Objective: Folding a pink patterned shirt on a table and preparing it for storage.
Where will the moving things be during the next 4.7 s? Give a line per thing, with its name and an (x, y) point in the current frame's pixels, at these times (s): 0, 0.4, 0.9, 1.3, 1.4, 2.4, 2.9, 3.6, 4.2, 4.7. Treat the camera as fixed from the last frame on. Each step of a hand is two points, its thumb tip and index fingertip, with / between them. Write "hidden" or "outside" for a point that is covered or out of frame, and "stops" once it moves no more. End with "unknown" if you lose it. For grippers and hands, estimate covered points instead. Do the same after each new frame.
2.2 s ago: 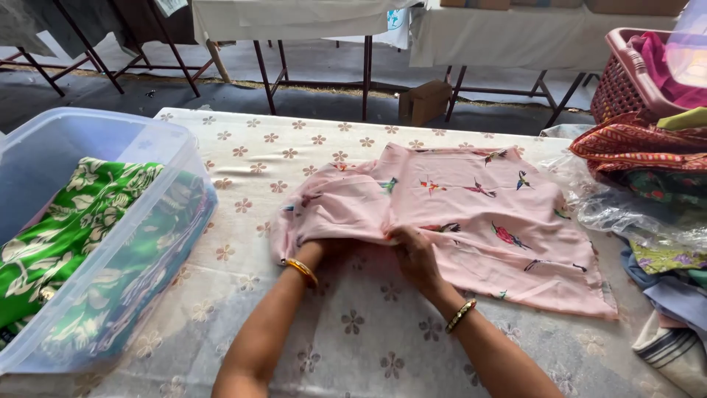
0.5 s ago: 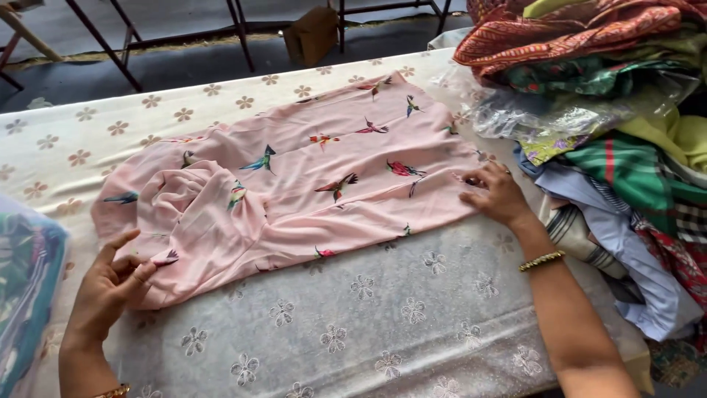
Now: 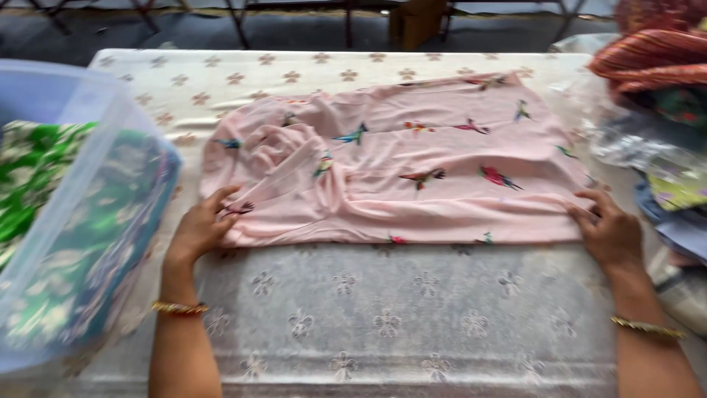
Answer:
left hand: (235, 216)/(234, 186) (238, 226)/(239, 207) (296, 183)/(285, 168) (303, 151)/(294, 149) (308, 154)/(296, 151) (331, 194)/(339, 185) (320, 171)/(321, 163) (311, 167)/(308, 163) (324, 183)/(317, 170) (285, 201)/(287, 193)
right hand: (569, 208)/(578, 197) (579, 208)/(592, 202) (549, 199)/(556, 180) (540, 186)/(552, 184) (538, 189)/(549, 182) (313, 117)/(309, 105) (502, 124)/(507, 117) (514, 134)/(511, 132) (475, 162)/(483, 138) (515, 139)/(512, 135)

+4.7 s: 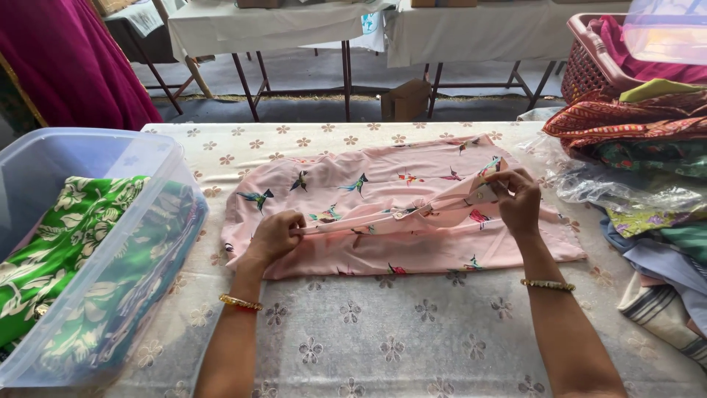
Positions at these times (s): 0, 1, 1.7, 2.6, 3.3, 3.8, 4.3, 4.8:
pink bird-print shirt: (398, 210) (398, 212) (401, 214) (398, 229) (404, 250) (401, 244) stops
left hand: (301, 236)/(302, 229) (285, 279)/(294, 253) (267, 262)/(281, 250) (249, 277)/(263, 268) (287, 293)/(289, 267) (324, 279)/(319, 238) (317, 272)/(316, 240) (315, 270)/(315, 237)
right hand: (492, 178)/(489, 175) (558, 255)/(535, 233) (565, 254)/(559, 245) (588, 287)/(586, 278) (578, 311)/(557, 284) (470, 288)/(460, 249) stops

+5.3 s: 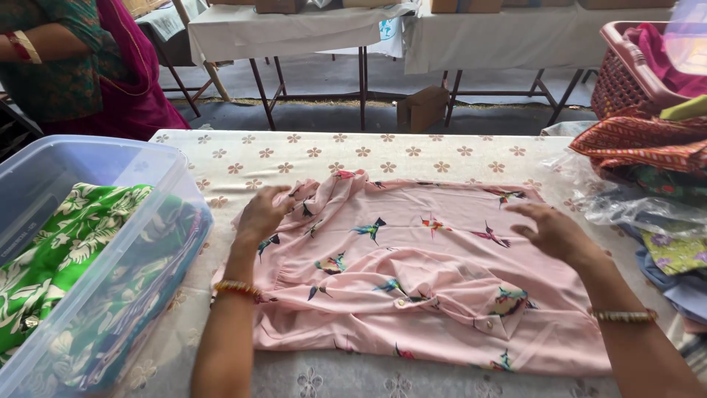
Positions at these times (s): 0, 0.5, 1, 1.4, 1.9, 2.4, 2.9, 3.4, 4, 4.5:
pink bird-print shirt: (409, 271) (413, 269) (415, 274) (415, 304) (419, 295) (422, 300) (418, 303) (419, 312) (424, 302) (413, 303)
left hand: (301, 210)/(298, 199) (305, 192)/(296, 185) (247, 181)/(246, 171) (237, 286)/(250, 273) (277, 242)/(280, 216) (262, 222)/(266, 221) (256, 265)/(257, 255) (266, 285)/(266, 272) (335, 242)/(342, 236) (341, 260)/(344, 244)
right hand: (508, 235)/(501, 214) (511, 192)/(515, 177) (554, 211)/(560, 207) (576, 287)/(576, 279) (561, 242)/(555, 225) (569, 235)/(574, 231) (560, 249)/(565, 223) (433, 318)/(425, 286) (452, 290)/(448, 289) (558, 265)/(542, 269)

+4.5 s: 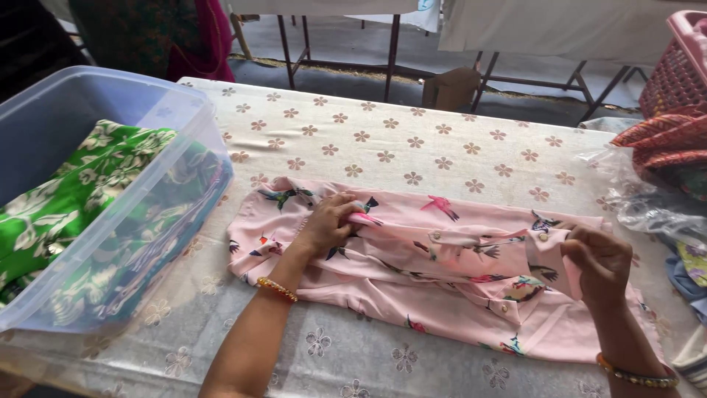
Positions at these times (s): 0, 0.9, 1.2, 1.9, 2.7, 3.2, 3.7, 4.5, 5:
pink bird-print shirt: (431, 268) (430, 267) (429, 262) (429, 255) (422, 261) (421, 263) (427, 264) (413, 256) (417, 260)
left hand: (358, 225)/(362, 211) (358, 221)/(355, 211) (360, 222)/(360, 208) (251, 147)/(234, 102) outside (389, 180)/(401, 179) (403, 215)/(406, 198) (362, 226)/(364, 197) (373, 239)/(379, 208)
right hand: (581, 248)/(563, 252) (532, 241)/(528, 219) (501, 250)/(497, 224) (488, 256)/(486, 227) (482, 259)/(478, 229) (475, 258)/(475, 229) (502, 245)/(501, 219) (573, 273)/(559, 254) (525, 261)/(516, 246)

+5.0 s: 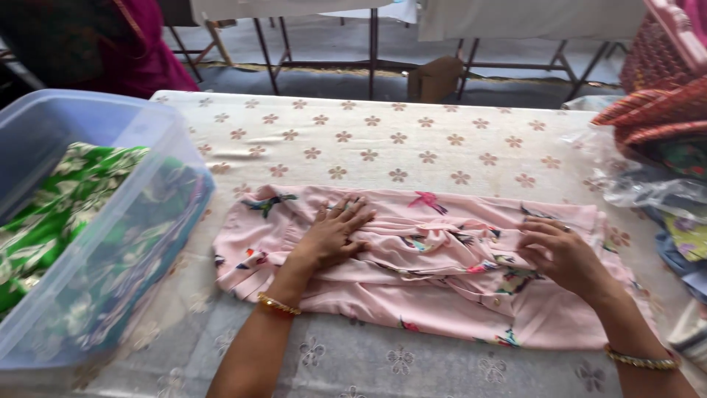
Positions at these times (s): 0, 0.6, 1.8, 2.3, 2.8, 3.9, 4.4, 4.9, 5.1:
pink bird-print shirt: (414, 263) (418, 260) (421, 268) (404, 265) (409, 262) (391, 264) (384, 260) (394, 257) (390, 257)
left hand: (368, 244)/(372, 212) (332, 220)/(323, 188) (330, 213)/(316, 181) (508, 295)/(514, 248) (535, 316)/(545, 270) (507, 235)/(502, 214) (544, 253)/(520, 208) (554, 296)/(569, 287) (571, 305)/(578, 278)
right hand: (525, 256)/(514, 242) (533, 251)/(533, 221) (569, 236)/(576, 208) (570, 253)/(598, 217) (559, 265)/(565, 225) (523, 252)/(527, 230) (558, 248)/(555, 229) (601, 231)/(603, 223) (578, 250)/(593, 241)

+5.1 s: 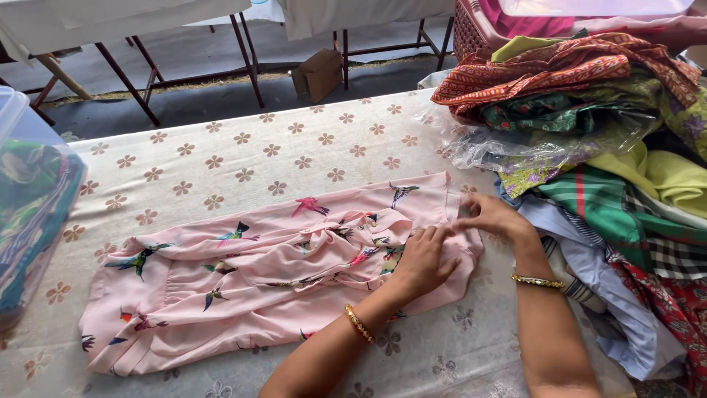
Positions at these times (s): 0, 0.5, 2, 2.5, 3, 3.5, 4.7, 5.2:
pink bird-print shirt: (296, 271) (290, 272) (294, 273) (297, 275) (296, 278) (310, 275) (322, 280) (329, 271)
left hand: (458, 265)/(458, 240) (465, 259)/(467, 242) (409, 204)/(417, 206) (400, 205)/(410, 207) (444, 212)/(447, 201) (366, 206)/(371, 199) (218, 252)/(200, 230) (157, 243)/(147, 225)
right hand: (460, 212)/(470, 201) (464, 202)/(464, 189) (472, 212)/(466, 198) (463, 200)/(468, 199) (462, 207)/(465, 203) (460, 211)/(453, 198) unknown

